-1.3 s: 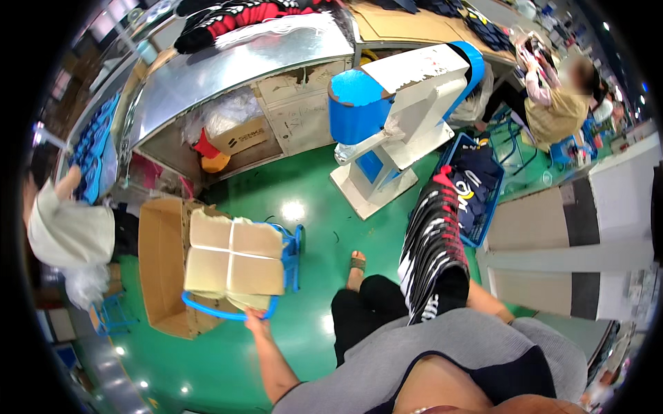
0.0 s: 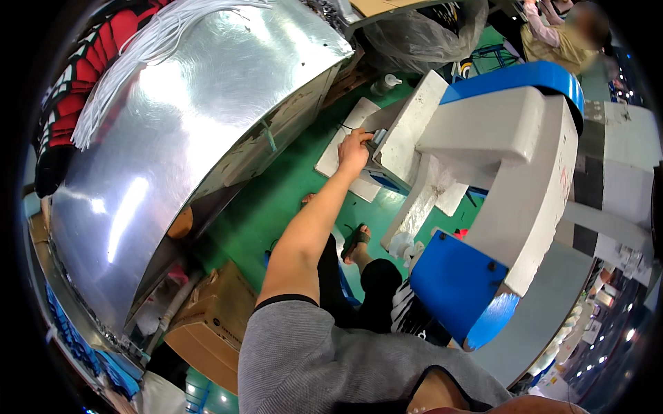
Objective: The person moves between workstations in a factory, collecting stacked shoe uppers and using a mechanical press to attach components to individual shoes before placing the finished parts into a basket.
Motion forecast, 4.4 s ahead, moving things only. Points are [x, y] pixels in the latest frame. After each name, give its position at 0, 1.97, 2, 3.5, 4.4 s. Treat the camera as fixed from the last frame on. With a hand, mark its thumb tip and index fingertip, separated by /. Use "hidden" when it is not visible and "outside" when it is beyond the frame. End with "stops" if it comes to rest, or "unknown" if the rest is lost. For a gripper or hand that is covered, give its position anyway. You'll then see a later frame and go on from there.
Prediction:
black and red shoe upper: hidden [323, 277] [321, 274] [346, 248] [345, 220]
left hand: [359, 148]/[363, 129] [350, 290]/[350, 278] [346, 289]/[347, 276] [372, 206]/[379, 204] [385, 224]/[383, 211]

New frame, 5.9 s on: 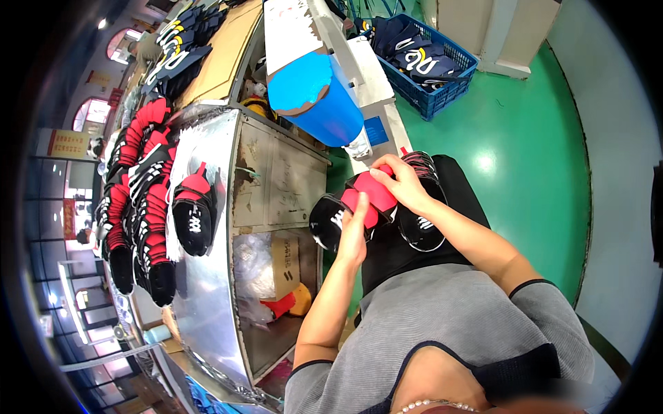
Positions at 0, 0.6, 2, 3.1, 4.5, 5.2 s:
stack of black and red shoe uppers: [423, 207] [423, 207] [423, 207] [423, 207] [407, 184] [414, 189]
black and red shoe upper: [350, 210] [332, 169] [369, 178] [316, 161] [192, 213] [193, 214]
left hand: [351, 194]/[363, 191] [341, 157]/[347, 156] [332, 144]/[340, 142] [340, 153]/[337, 148] [204, 204]/[210, 205] [330, 189]/[345, 183]
right hand: [375, 171]/[379, 157] [356, 166]/[365, 160] [355, 141]/[357, 144] [361, 144]/[362, 146] [422, 153]/[431, 124] [393, 153]/[389, 151]

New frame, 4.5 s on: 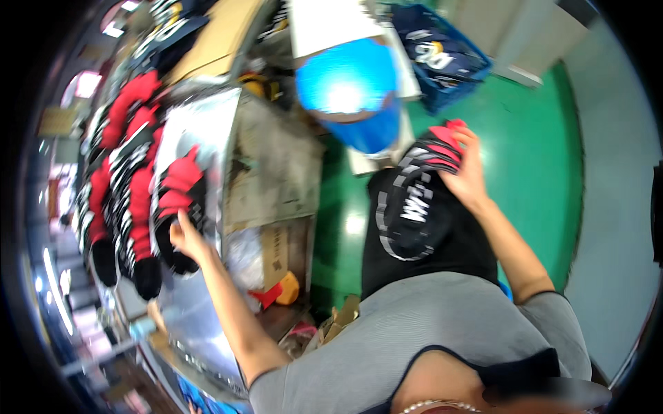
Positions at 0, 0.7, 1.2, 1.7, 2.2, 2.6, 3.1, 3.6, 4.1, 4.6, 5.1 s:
black and red shoe upper: hidden [381, 201] [338, 166] [331, 170] [351, 206] [330, 172] [327, 174] [176, 251] stops
left hand: [193, 198]/[199, 198] [344, 196]/[358, 187] [355, 160]/[356, 154] [314, 146]/[324, 147] [360, 192]/[354, 189] [356, 157]/[348, 146] [317, 154]/[323, 152] [163, 226]/[166, 225] [354, 190]/[361, 185] [348, 149]/[353, 144] [292, 187]/[301, 182]
right hand: [442, 163]/[457, 135] [414, 162]/[410, 158] [375, 156]/[377, 155] [395, 130]/[391, 141] [411, 155]/[408, 148] [377, 152]/[377, 155] [386, 138]/[384, 141] [386, 192]/[385, 185] [385, 167]/[386, 168] [380, 147]/[384, 151] [417, 177]/[408, 145]

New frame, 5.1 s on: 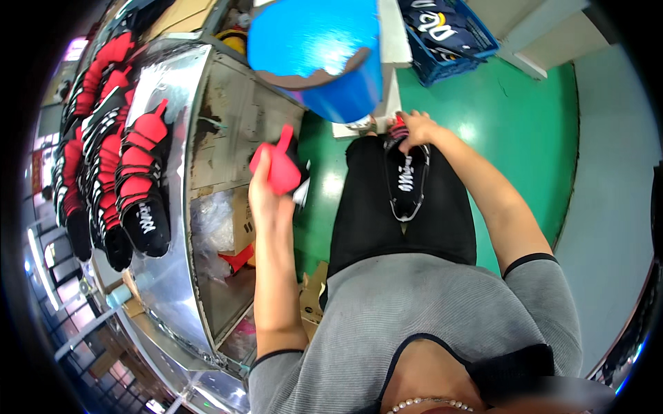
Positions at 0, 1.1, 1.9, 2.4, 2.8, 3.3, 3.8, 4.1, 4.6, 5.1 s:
stack of black and red shoe uppers: [406, 174] [382, 168] [382, 170] [377, 169] [344, 182] [366, 161] [355, 175] [380, 155] [142, 178] [142, 178]
left hand: [262, 151]/[273, 145] [386, 151]/[400, 146] [347, 121]/[350, 119] [315, 101]/[328, 101] [380, 174]/[376, 163] [342, 128]/[335, 117] [316, 112]/[323, 110] [283, 139]/[291, 137] [348, 145]/[334, 134] [329, 118]/[329, 110]
right hand: [406, 149]/[401, 113] [423, 157]/[450, 118] [373, 121]/[372, 124] [377, 97]/[373, 107] [398, 116]/[390, 121] [367, 124]/[368, 123] [364, 106]/[367, 118] [405, 95]/[399, 106] [357, 129]/[359, 126] [369, 108]/[371, 113]

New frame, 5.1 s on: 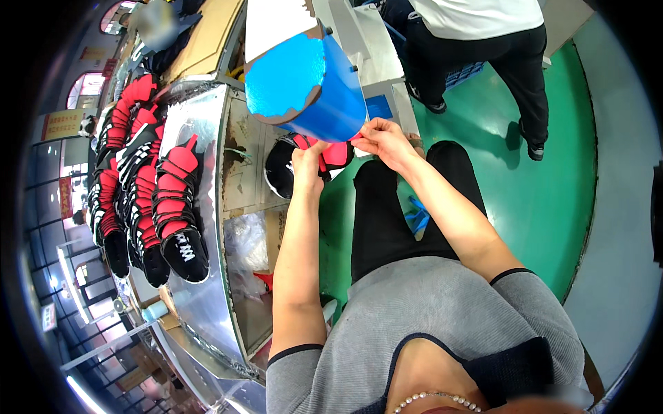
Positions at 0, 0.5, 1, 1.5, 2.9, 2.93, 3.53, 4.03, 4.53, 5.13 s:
left hand: [328, 140]/[328, 134] [292, 168]/[301, 160] [284, 252]/[286, 246] [221, 289]/[222, 292] unknown
right hand: [362, 126]/[364, 130] [386, 145]/[388, 144] [346, 114]/[336, 105] [326, 137]/[323, 124] unknown

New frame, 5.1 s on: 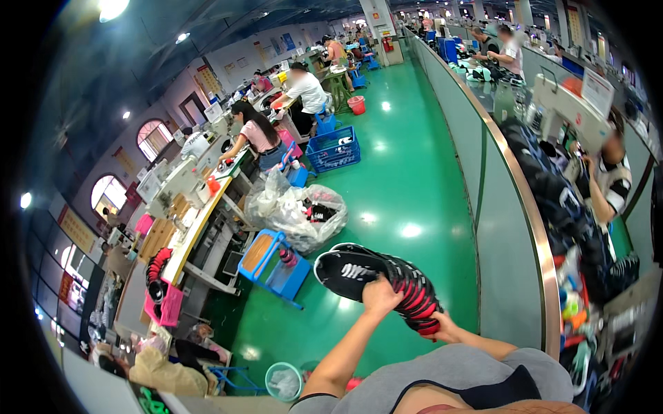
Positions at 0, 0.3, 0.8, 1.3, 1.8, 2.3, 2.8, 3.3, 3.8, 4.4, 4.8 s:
stack of black and red shoe uppers: [383, 282] [391, 194] [358, 137] [356, 112] [352, 95] [319, 88] [295, 91] [285, 102] [287, 108] hidden hidden
left hand: [402, 292]/[384, 279] [400, 194]/[387, 186] [365, 132]/[355, 132] [361, 107]/[354, 109] [356, 90]/[351, 93] [324, 86]/[322, 88] [299, 88]/[296, 90] [287, 99]/[284, 101] [293, 103]/[290, 106] [346, 116]/[348, 117] [355, 121]/[357, 123]
right hand: [431, 318]/[433, 312] [431, 220]/[434, 216] [391, 141]/[394, 142] [381, 108]/[384, 110] [372, 89]/[374, 91] [326, 84]/[322, 85] [294, 86]/[289, 87] [293, 97]/[291, 96] [300, 99]/[299, 96] [322, 118]/[322, 121] [332, 137]/[332, 139]

